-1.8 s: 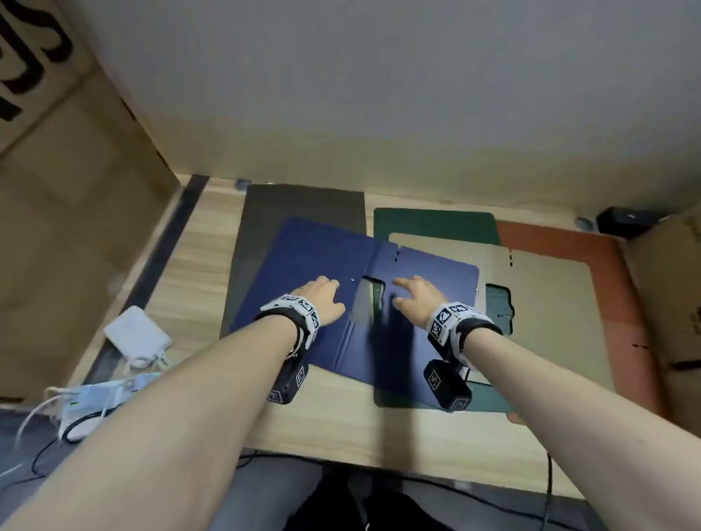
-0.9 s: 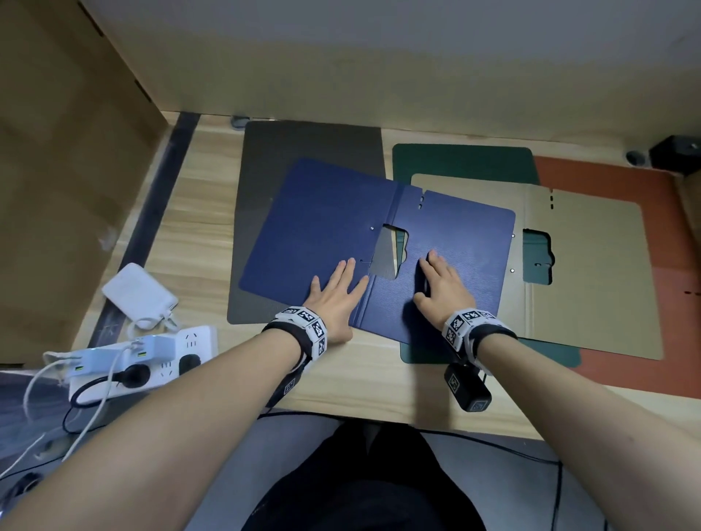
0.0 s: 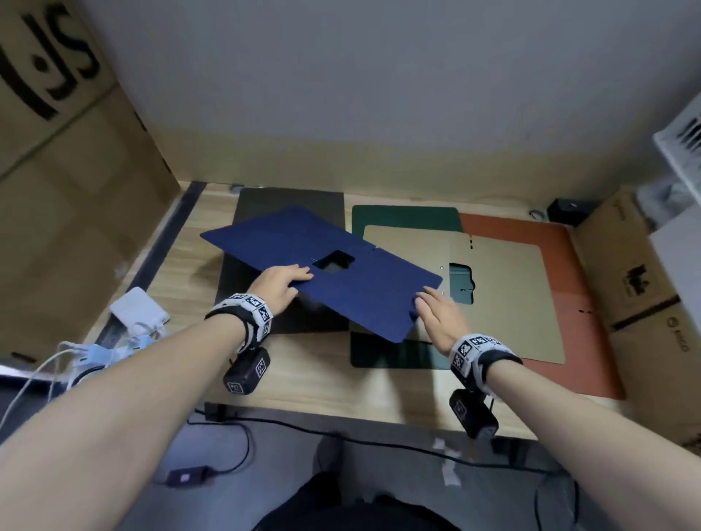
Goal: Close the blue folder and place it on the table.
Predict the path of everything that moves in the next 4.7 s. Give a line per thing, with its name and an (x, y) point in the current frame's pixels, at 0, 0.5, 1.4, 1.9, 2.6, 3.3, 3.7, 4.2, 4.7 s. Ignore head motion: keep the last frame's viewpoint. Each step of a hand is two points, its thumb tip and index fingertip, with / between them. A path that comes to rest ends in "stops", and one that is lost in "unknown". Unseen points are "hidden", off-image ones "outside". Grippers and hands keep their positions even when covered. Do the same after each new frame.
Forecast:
blue folder: (326, 269) (345, 170) (333, 183) (348, 272) (348, 302) (343, 305) (341, 295) (384, 300) (399, 299)
left hand: (290, 288)/(310, 272) (277, 159)/(277, 168) (259, 167)/(266, 182) (245, 217)/(249, 225) (264, 272)/(256, 286) (256, 299)/(245, 303) (256, 282)/(247, 278) (340, 240)/(334, 264) (351, 299)/(357, 301)
right hand: (418, 301)/(414, 300) (463, 201)/(455, 211) (416, 153)/(416, 173) (365, 189)/(375, 204) (344, 260)/(344, 243) (371, 328)/(380, 282) (367, 321)/(383, 282) (410, 278)/(413, 270) (436, 285)/(436, 285)

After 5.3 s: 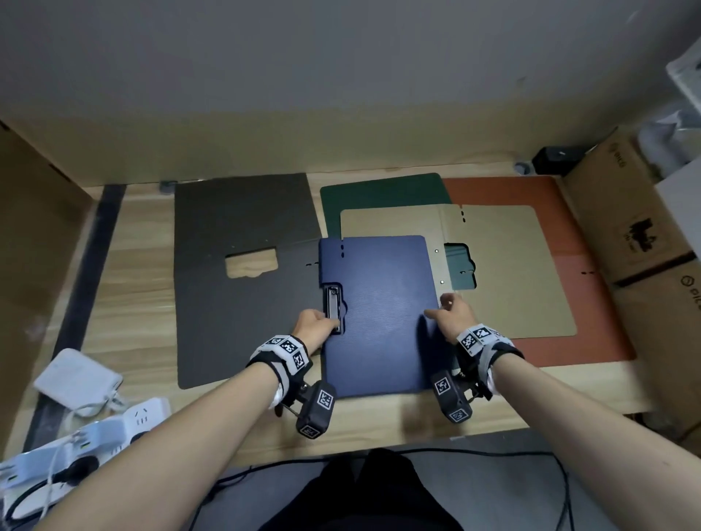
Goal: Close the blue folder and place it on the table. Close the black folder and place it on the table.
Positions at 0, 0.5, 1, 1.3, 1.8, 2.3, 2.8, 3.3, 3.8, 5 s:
blue folder: (381, 315) (392, 292) (407, 276) (404, 276) (413, 275) stops
black folder: (249, 274) (249, 274) (249, 274) (249, 274) (249, 274) (250, 269) (253, 277) (257, 286) (279, 272) (316, 206)
left hand: (335, 323)/(330, 322) (344, 291)/(338, 286) (365, 266)/(365, 269) (355, 263)/(362, 270) (337, 276)/(294, 257) (330, 259)/(287, 256) (310, 265)/(278, 270) (299, 253)/(279, 277) (306, 230)/(284, 249) (226, 149)/(240, 146)
right hand: (426, 313)/(435, 308) (439, 283)/(450, 276) (453, 258)/(463, 250) (448, 246)/(465, 245) (394, 242)/(390, 234) (394, 243)/(387, 233) (391, 240)/(386, 233) (383, 242)/(382, 230) (360, 214)/(324, 199) (373, 139)/(386, 135)

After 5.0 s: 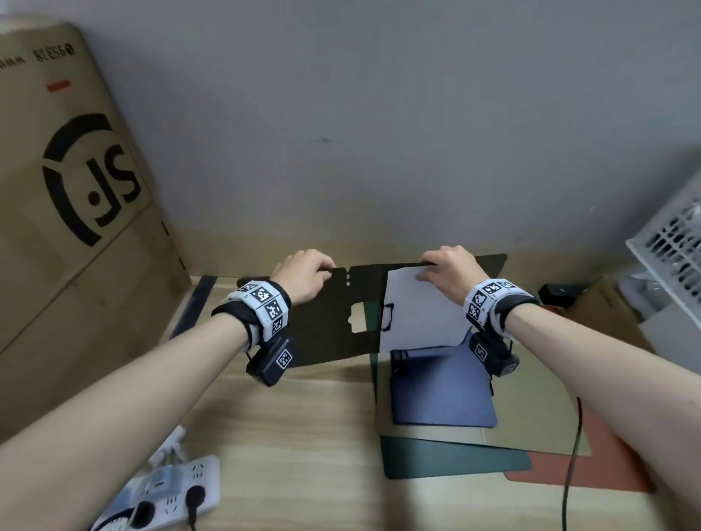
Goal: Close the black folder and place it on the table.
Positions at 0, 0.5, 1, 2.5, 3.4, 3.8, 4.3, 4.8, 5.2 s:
black folder: (372, 311) (364, 366) (359, 382) (360, 392) (392, 383) (417, 384) (399, 390) (397, 394) (433, 366)
left hand: (330, 272)/(336, 270) (332, 293)/(323, 304) (326, 326)/(324, 329) (264, 421)/(253, 421) (338, 344)/(337, 349) (399, 358)/(405, 364) (352, 419)/(345, 409) (358, 404)/(357, 404) (394, 372)/(389, 370)
right hand: (418, 274)/(426, 271) (403, 312)/(412, 306) (383, 333)/(386, 326) (383, 442)/(389, 393) (412, 391)/(418, 369) (451, 355)/(445, 373) (441, 409)/(446, 397) (435, 410)/(448, 391) (463, 387)/(477, 377)

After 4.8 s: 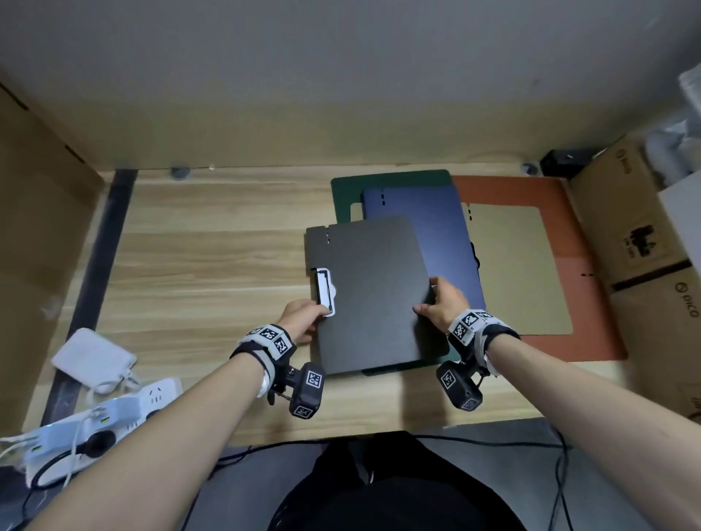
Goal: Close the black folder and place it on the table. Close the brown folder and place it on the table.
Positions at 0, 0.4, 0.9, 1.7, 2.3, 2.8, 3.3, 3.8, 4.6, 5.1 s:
black folder: (372, 296) (411, 262) (424, 256) (403, 259) (287, 261) (263, 263) (259, 260) (260, 281) stops
light brown folder: (493, 269) (493, 269) (493, 269) (493, 269) (493, 269) (493, 269) (493, 269) (493, 269) (452, 273) (453, 210)
left hand: (328, 310)/(327, 310) (368, 272)/(362, 270) (387, 270)/(381, 266) (360, 283)/(354, 261) (241, 284)/(236, 266) (219, 284)/(210, 270) (218, 270)/(199, 251) (353, 286)/(341, 270) (370, 296)/(365, 295) (362, 202)/(356, 196)
right hand: (415, 308)/(429, 286) (447, 281)/(462, 268) (467, 266)/(475, 260) (447, 279)/(451, 262) (328, 279)/(332, 261) (298, 270)/(315, 264) (326, 268)/(337, 250) (446, 296)/(454, 274) (445, 342)/(456, 281) (455, 265)/(459, 220)

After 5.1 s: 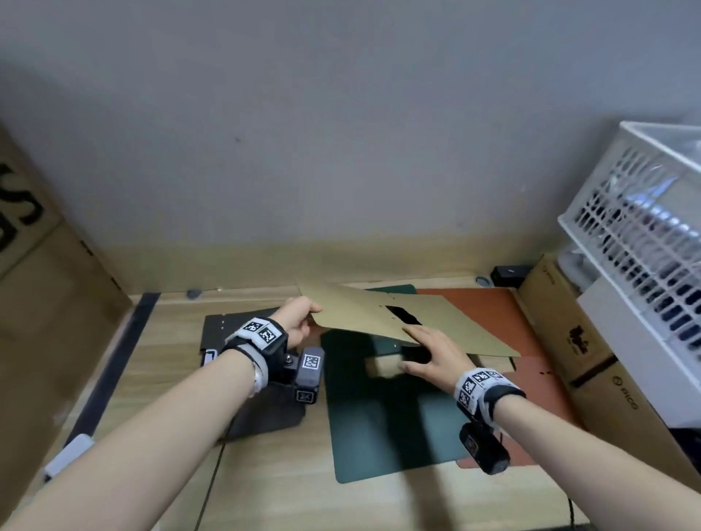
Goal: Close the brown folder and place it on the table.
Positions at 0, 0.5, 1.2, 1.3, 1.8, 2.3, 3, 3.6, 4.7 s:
light brown folder: (405, 317) (368, 271) (350, 282) (347, 285) (332, 328) (332, 380) (337, 398) stops
left hand: (325, 314)/(322, 309) (279, 223)/(297, 235) (274, 272)/(266, 288) (272, 266)/(267, 278) (306, 249)/(304, 252) (346, 308)/(335, 308) (291, 358)/(298, 342) (281, 370)/(286, 353) (240, 399)/(240, 404)
right hand: (401, 363)/(404, 325) (407, 234)/(405, 238) (423, 249)/(427, 262) (420, 261)/(429, 274) (426, 284)/(421, 299) (373, 302)/(377, 296) (365, 333)/(369, 332) (368, 348)/(366, 336) (366, 440)/(358, 401)

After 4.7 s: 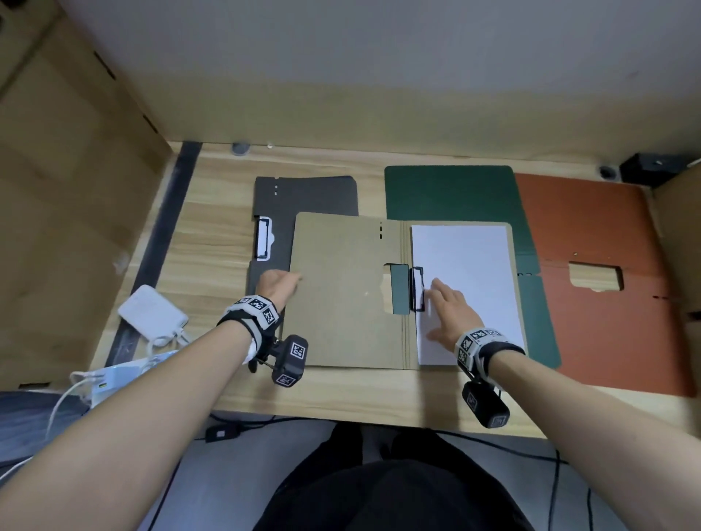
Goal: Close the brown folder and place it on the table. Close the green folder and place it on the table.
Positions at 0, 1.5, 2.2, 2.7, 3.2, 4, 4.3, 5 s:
light brown folder: (403, 292) (473, 296) (402, 253) (306, 235) (304, 236) (309, 247) stops
green folder: (460, 208) (460, 208) (460, 208) (460, 208) (460, 208) (471, 279) (467, 279) (445, 183)
left hand: (301, 276)/(301, 281) (434, 311)/(410, 294) (368, 251)/(363, 246) (271, 239)/(266, 232) (270, 244)/(263, 231) (416, 256)/(412, 258) (430, 242)/(423, 248) (540, 90)/(538, 78)
right hand: (432, 335)/(427, 296) (516, 298)/(514, 296) (430, 264)/(448, 257) (332, 249)/(361, 229) (335, 249)/(360, 224) (465, 313)/(470, 285) (487, 289)/(478, 279) (626, 104)/outside

